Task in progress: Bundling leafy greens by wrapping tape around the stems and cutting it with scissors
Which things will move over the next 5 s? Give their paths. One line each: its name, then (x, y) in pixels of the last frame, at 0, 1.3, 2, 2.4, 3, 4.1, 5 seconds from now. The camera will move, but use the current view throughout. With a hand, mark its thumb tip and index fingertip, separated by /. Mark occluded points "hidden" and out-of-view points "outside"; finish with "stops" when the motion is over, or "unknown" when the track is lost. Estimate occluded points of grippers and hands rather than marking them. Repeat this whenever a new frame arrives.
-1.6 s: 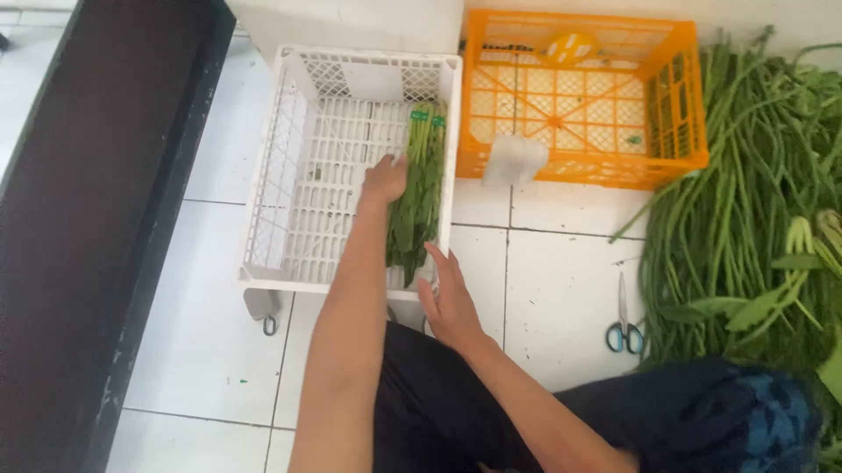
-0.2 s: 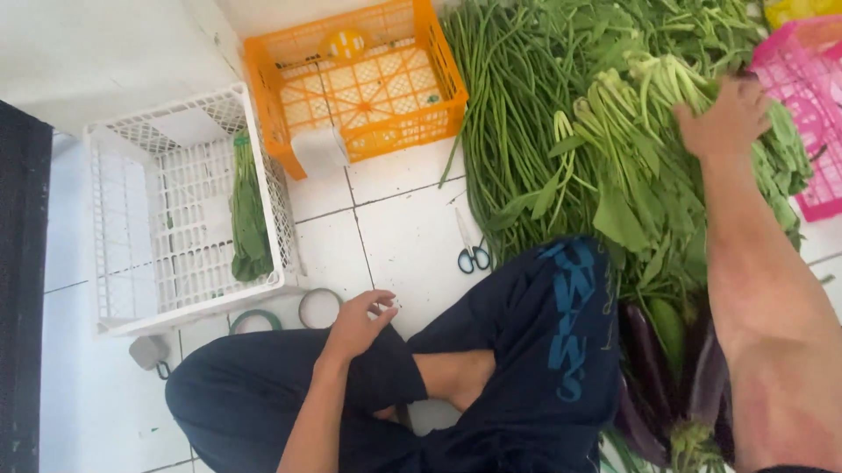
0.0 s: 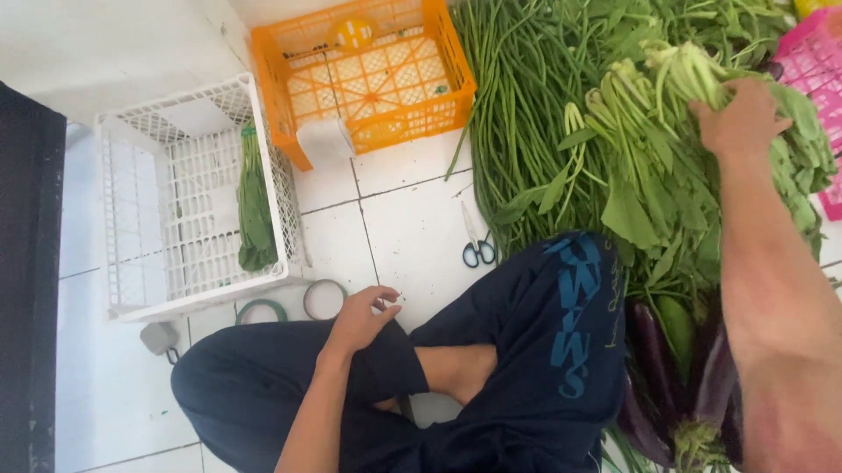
bunch of leafy greens: (756, 112) (430, 174) (449, 206) (443, 207) stops
left hand: (398, 306)/(399, 297) (383, 301)/(391, 289) (382, 294)/(371, 269) (385, 272)/(387, 262) (392, 279)/(392, 266) (381, 260)/(384, 250) (394, 263)/(388, 256)
right hand: (689, 101)/(722, 88) (417, 161)/(424, 148) (420, 253)/(404, 242) (405, 263)/(400, 249) (404, 268)/(400, 256) (407, 253)/(405, 250) (401, 271)/(400, 260)

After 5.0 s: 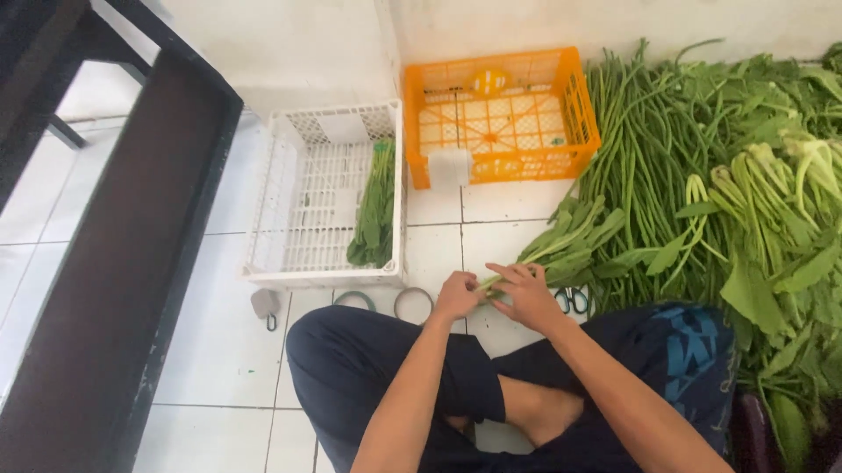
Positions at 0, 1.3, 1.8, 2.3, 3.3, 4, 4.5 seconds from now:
left hand: (487, 292)/(480, 284) (477, 285)/(477, 277) (469, 278)/(474, 274) (470, 288)/(478, 279) (471, 284)/(478, 276) (470, 294)/(488, 276) (466, 302)/(490, 279)
right hand: (494, 301)/(496, 290) (509, 268)/(508, 265) (706, 174)/(706, 174) (527, 273)/(519, 265) (522, 295)/(520, 286) (526, 289)/(523, 282) (525, 286)/(525, 261)

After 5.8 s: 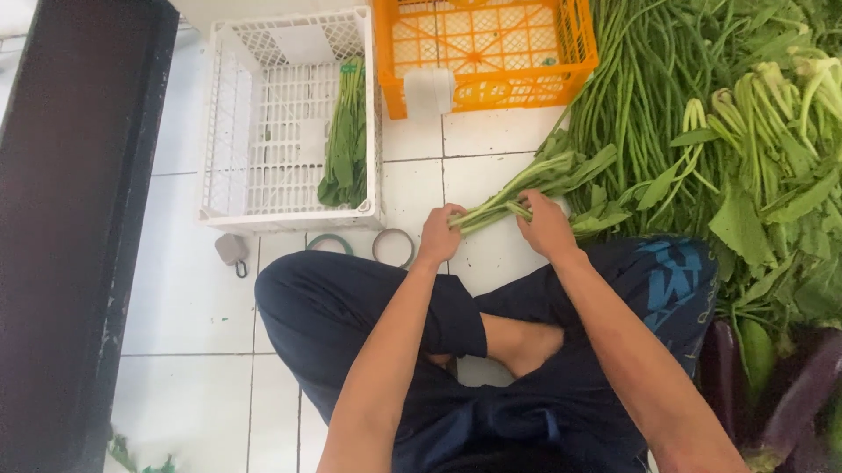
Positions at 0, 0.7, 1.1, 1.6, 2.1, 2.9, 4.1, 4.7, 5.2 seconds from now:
left hand: (454, 226)/(464, 210) (455, 229)/(451, 218) (455, 225)/(451, 211) (453, 226)/(458, 215) (454, 228)/(459, 217) (460, 225)/(466, 212) (465, 218)/(473, 204) (470, 223)/(483, 207) (467, 223)/(483, 206)
right hand: (520, 215)/(522, 196) (485, 223)/(481, 214) (479, 219)/(475, 213) (476, 221)/(473, 219) (476, 219)/(480, 221) (512, 215)/(516, 217) (523, 195)/(530, 193) (515, 200)/(522, 192) (537, 182)/(547, 170)

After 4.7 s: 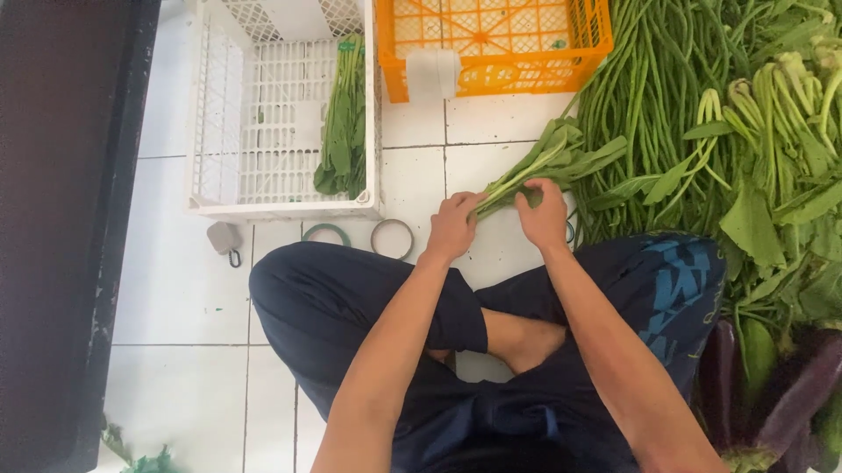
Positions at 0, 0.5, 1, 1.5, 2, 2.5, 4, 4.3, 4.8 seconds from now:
left hand: (471, 216)/(485, 199) (469, 216)/(485, 198) (471, 219)/(489, 203) (465, 230)/(471, 201) (459, 222)/(458, 207) (461, 227)/(458, 221) (459, 226)/(459, 216) (461, 226)/(461, 216) (478, 221)/(467, 197)
right hand: (520, 194)/(526, 185) (544, 175)/(554, 163) (517, 186)/(522, 152) (542, 201)/(521, 168) (499, 217)/(496, 182) (486, 217)/(485, 209) (527, 188)/(525, 179) (517, 202)/(513, 191) (506, 189)/(500, 231)

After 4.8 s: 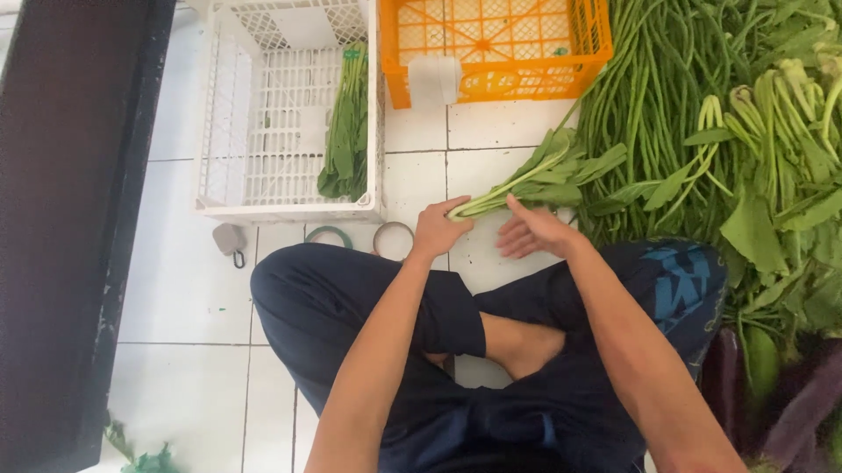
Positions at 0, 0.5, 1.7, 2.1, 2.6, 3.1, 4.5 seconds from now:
bunch of leafy greens: (539, 177) (535, 174) (538, 168) (538, 166) (542, 156) (539, 154) (535, 155)
left hand: (477, 223)/(468, 200) (475, 221)/(473, 193) (466, 223)/(470, 211) (467, 222)/(471, 209) (485, 205)/(489, 193) (481, 199)/(489, 188) (483, 210)/(489, 199)
right hand: (506, 191)/(500, 234) (545, 149)/(533, 153) (505, 210)/(513, 203) (513, 199)/(513, 188) (519, 195)/(528, 180) (519, 189)/(525, 173) (528, 162)/(535, 158)

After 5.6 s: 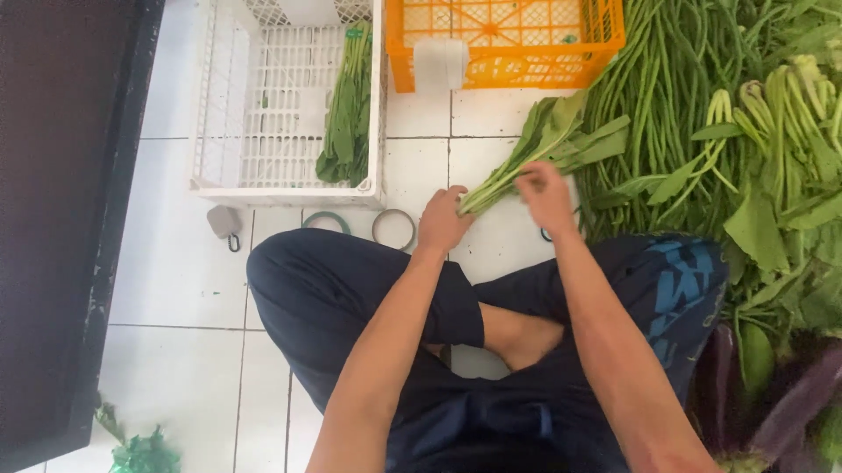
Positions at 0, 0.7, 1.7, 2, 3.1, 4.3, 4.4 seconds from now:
roll of green tape: (393, 229) (393, 229) (393, 225) (429, 197) (461, 195) (469, 197) (469, 198)
left hand: (471, 216)/(466, 195) (470, 214)/(467, 205) (435, 229)/(413, 207) (439, 217)/(436, 213) (480, 217)/(475, 211) (481, 222)/(483, 214) (481, 223)/(484, 214)
right hand: (516, 181)/(521, 169) (495, 208)/(485, 201) (497, 208)/(482, 200) (503, 219)/(497, 211) (485, 213)/(482, 196) (491, 212)/(495, 203) (492, 213)/(496, 205)

